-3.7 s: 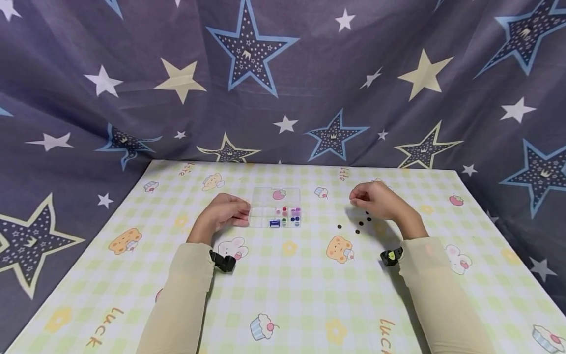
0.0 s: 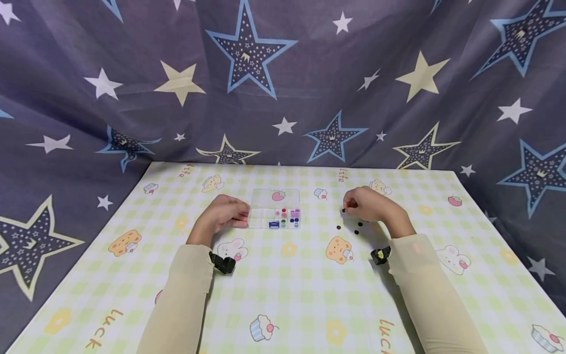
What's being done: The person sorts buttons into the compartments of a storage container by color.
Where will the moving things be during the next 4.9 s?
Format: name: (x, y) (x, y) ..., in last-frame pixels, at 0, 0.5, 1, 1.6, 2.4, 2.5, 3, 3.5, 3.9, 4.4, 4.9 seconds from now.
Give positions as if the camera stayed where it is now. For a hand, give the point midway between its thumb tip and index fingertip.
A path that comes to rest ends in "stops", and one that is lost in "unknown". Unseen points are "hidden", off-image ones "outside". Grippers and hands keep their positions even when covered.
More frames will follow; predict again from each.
small black button: (344, 210) (332, 208) (311, 207) (289, 207) (269, 215) (271, 217) hidden hidden hidden hidden hidden
right hand: (339, 210) (326, 208) (308, 206) (286, 207) (266, 214) (267, 214) (278, 211) (308, 209) (334, 210) (356, 215) (359, 219)

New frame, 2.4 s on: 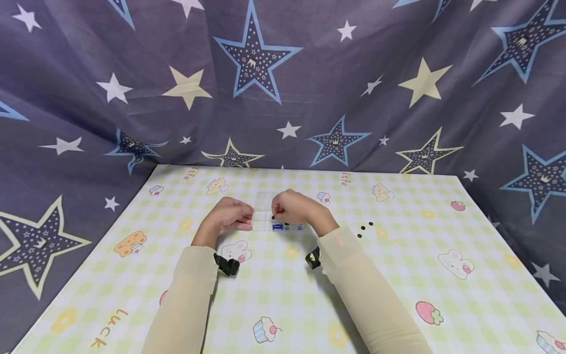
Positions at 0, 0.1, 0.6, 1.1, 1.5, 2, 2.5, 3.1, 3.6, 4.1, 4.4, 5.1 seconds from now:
small black button: (371, 223) (371, 223) (371, 223) (371, 223) (371, 223) (371, 223) (370, 224) (370, 224) (369, 221) (356, 215) (346, 213) (322, 213)
right hand: (270, 216) (270, 216) (282, 213) (311, 211) (337, 213) (359, 218) (362, 223) (363, 224) (363, 221) (351, 215) (341, 212) (318, 211)

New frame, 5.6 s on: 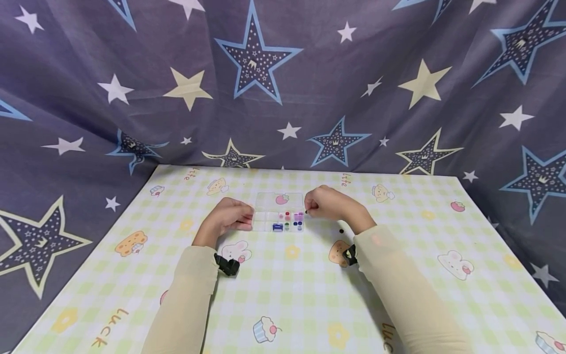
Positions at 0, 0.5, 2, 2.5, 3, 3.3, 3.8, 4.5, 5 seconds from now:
small black button: (306, 212) (291, 213) (273, 222) stops
right hand: (303, 211) (288, 213) (284, 214) (311, 212) (338, 214) (349, 220) (355, 225) stops

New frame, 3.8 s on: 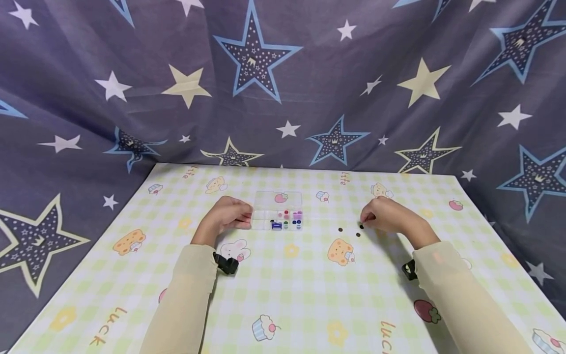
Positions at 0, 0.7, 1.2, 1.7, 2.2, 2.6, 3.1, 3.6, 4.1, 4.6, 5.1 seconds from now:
small black button: (362, 226) (361, 226) (361, 227) (360, 222) (347, 216) (331, 213) (306, 213) (281, 213) (269, 217) (272, 221) (272, 221)
right hand: (354, 224) (354, 227) (355, 228) (355, 222) (345, 216) (327, 212) (301, 212) (277, 213) (268, 216) (270, 214) (283, 211)

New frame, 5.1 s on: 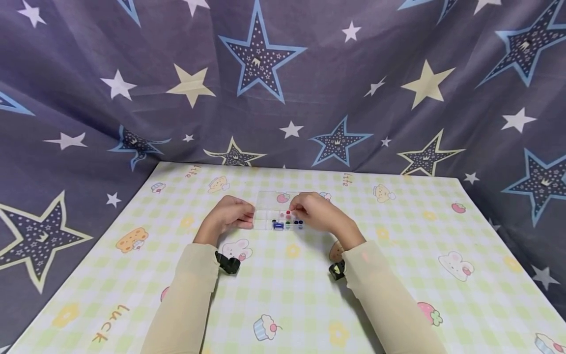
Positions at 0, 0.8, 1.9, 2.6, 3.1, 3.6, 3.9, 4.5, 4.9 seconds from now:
right hand: (285, 211) (317, 216) (347, 221) (352, 230) (352, 235) stops

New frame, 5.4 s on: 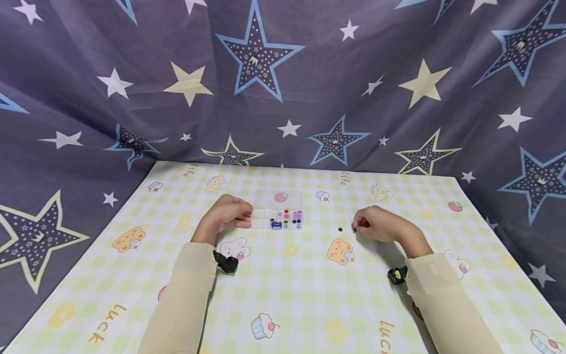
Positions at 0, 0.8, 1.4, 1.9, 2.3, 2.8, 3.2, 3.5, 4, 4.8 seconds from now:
small black button: (355, 230) (333, 221) (313, 217) (292, 213) (276, 214) (268, 221) stops
right hand: (348, 230) (329, 220) (309, 215) (289, 212) (273, 212) (267, 214) (277, 213) (289, 212) (312, 214) (333, 227)

